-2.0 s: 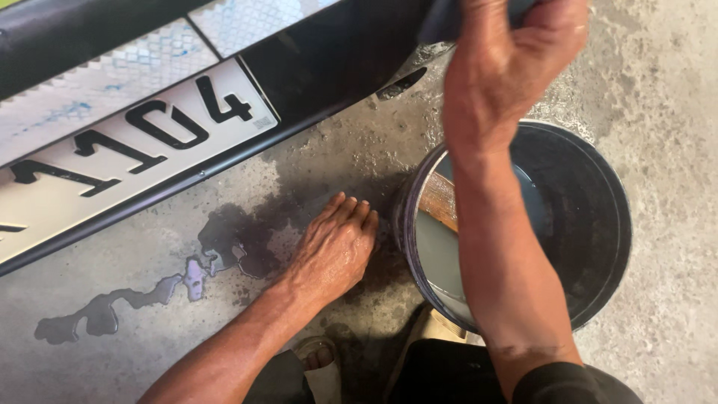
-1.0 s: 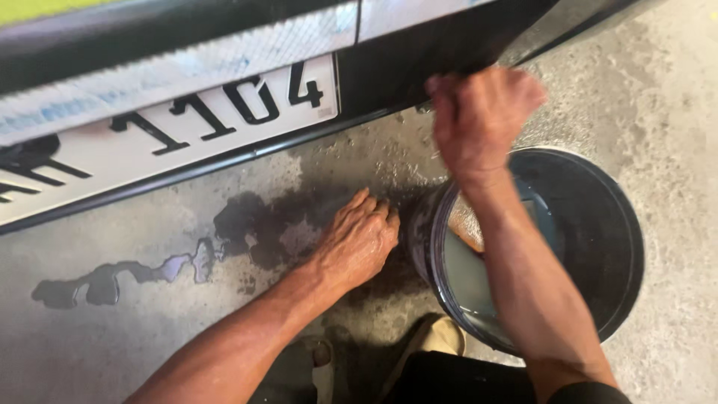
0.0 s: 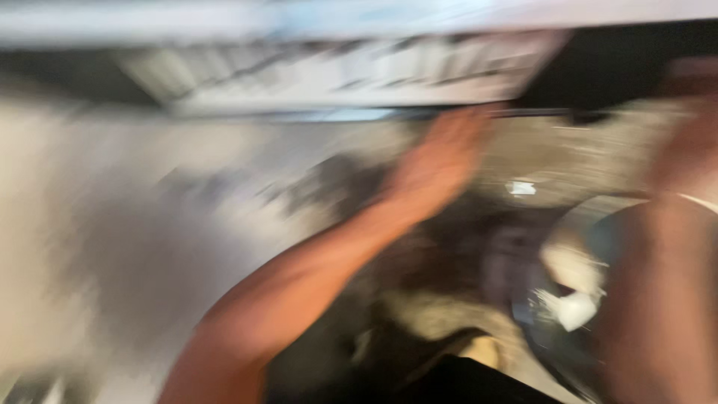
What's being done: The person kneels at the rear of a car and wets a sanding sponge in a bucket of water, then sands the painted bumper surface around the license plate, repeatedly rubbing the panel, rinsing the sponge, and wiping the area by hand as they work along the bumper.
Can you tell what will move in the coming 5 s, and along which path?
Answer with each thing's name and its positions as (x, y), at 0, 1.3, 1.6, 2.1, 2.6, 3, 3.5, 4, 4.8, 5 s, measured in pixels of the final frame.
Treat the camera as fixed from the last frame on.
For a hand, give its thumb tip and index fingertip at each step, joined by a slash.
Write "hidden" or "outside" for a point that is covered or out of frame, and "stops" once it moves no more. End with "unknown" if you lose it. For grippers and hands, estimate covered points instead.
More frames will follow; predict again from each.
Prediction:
dark gray sanding pad: hidden outside outside outside (708, 117) (696, 124) outside outside outside outside
left hand: (457, 165)/(483, 122) (484, 204)/(501, 171) (485, 205)/(501, 176) (480, 206)/(497, 178) (471, 222)/(485, 191) (475, 223)/(490, 187) (465, 223)/(483, 195) (465, 216)/(484, 195) (464, 222)/(482, 195) (463, 223)/(477, 194)
right hand: (634, 75)/(655, 85) outside (626, 108)/(635, 123) (715, 78)/(699, 86) (702, 87)/outside (696, 86)/outside outside outside outside outside

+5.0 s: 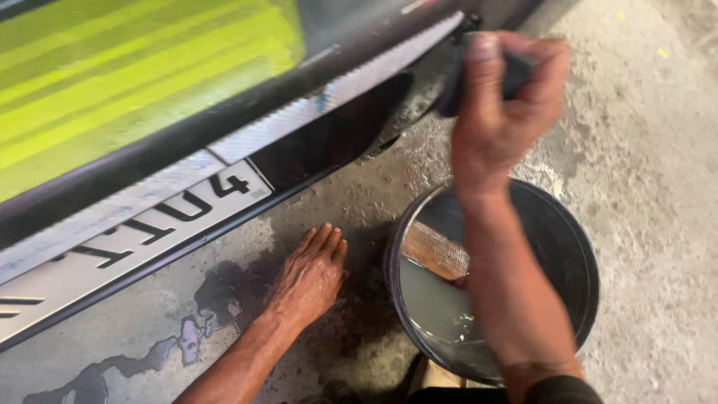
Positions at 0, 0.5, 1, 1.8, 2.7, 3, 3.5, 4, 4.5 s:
dark gray sanding pad: (494, 76) (483, 12) (454, 19) (390, 8) outside outside outside outside outside
left hand: (340, 272)/(338, 240) (338, 263)/(341, 236) (341, 259)/(345, 233) (346, 265)/(342, 236) (349, 266)/(344, 236) (350, 268)/(345, 239) (344, 260)/(339, 229) stops
right hand: (487, 41)/(495, 53) (455, 20)/(473, 2) (412, 31)/(435, 9) outside outside outside outside outside outside

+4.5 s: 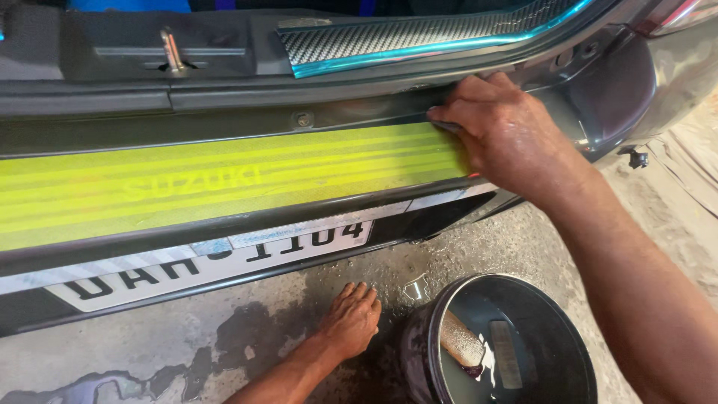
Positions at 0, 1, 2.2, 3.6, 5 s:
dark gray sanding pad: (448, 126) (463, 127) (534, 119) hidden (512, 203)
left hand: (374, 327)/(373, 300) (373, 326)/(375, 299) (367, 333)/(369, 306) (374, 334)/(375, 309) (365, 336)/(366, 313)
right hand: (462, 134)/(446, 115) (455, 127)/(446, 115) (551, 129)/(522, 99) (596, 111)/(610, 103) (490, 206)/(503, 184)

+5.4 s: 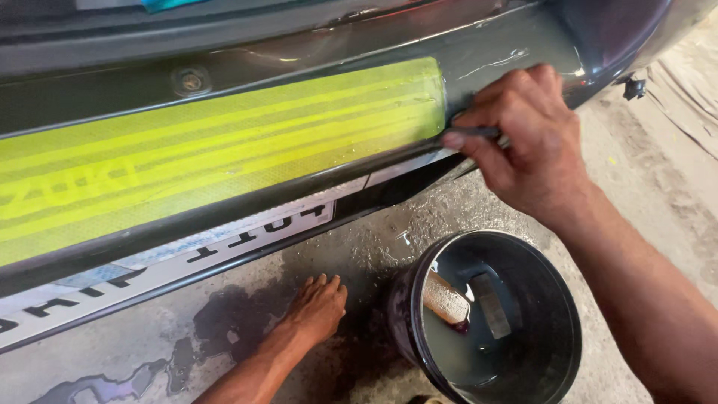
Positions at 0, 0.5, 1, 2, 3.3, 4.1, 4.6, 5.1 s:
dark gray sanding pad: (476, 132) (500, 128) (491, 52) (443, 339) (496, 94) (467, 99) (500, 149) (524, 185)
left hand: (343, 307)/(341, 285) (348, 311)/(347, 286) (350, 312)/(348, 288) (455, 183)/(479, 116) (310, 317)/(331, 275) (307, 315)/(311, 281) (357, 287)/(367, 254) (501, 156)/(523, 75)
right hand: (449, 138)/(471, 128) (463, 100)/(474, 117) (455, 56)/(470, 59) (440, 344)/(423, 335) (471, 117)/(484, 101) (485, 149)/(471, 108) (505, 112)/(513, 67) (530, 181)/(526, 162)

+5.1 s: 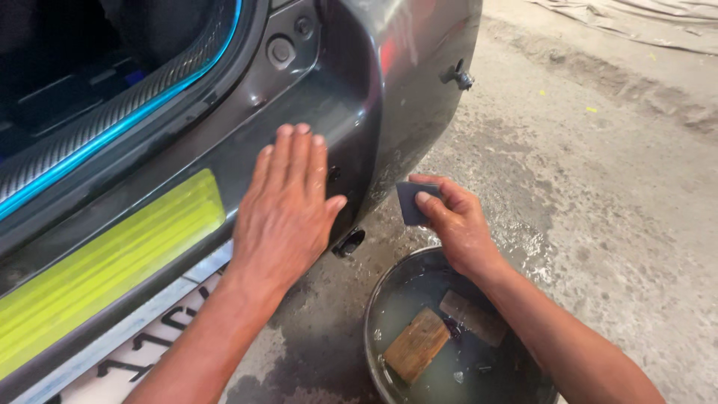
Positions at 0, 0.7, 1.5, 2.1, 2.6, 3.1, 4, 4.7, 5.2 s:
dark gray sanding pad: (416, 202) (376, 134) (326, 127) (355, 39) (395, 21) (408, 60) (425, 47) (405, 180) (408, 165)
left hand: (344, 199)/(318, 135) (308, 224)/(292, 175) (202, 291)/(174, 264) (208, 298)/(170, 271) (192, 296)/(154, 270) (184, 291)/(152, 265) (182, 301)/(159, 281) (196, 294)/(190, 274) (223, 293)/(219, 272)
right hand: (418, 197)/(409, 181) (395, 143)/(373, 119) (353, 133)/(319, 106) (369, 86)/(348, 61) (387, 72)/(367, 31) (407, 91)/(383, 71) (419, 82)/(393, 55) (392, 159)/(409, 163) (389, 150)/(407, 156)

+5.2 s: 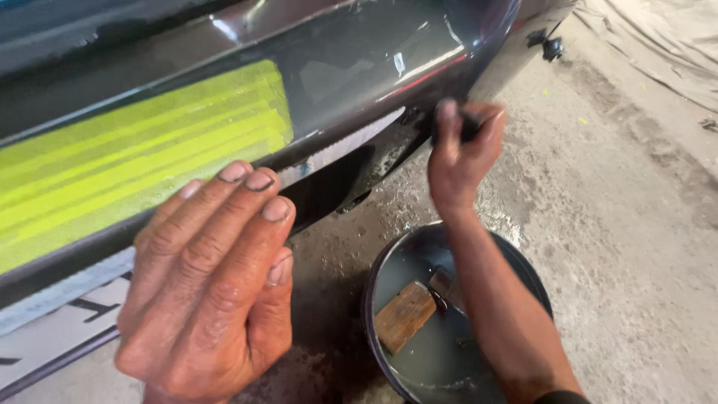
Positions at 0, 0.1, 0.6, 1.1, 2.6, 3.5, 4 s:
dark gray sanding pad: (461, 126) (480, 99) (445, 135) (449, 119) (376, 109) outside (394, 24)
left hand: (278, 233)/(277, 205) (273, 231)/(275, 203) (303, 222)/(305, 198) (301, 232)/(304, 212) (266, 205)/(250, 173) (51, 227)/outside outside
right hand: (447, 103)/(461, 116) (456, 94)/(470, 109) (435, 104)/(452, 121) (421, 106)/(443, 111) (369, 124)/(395, 107) outside (410, 18)/(376, 9)

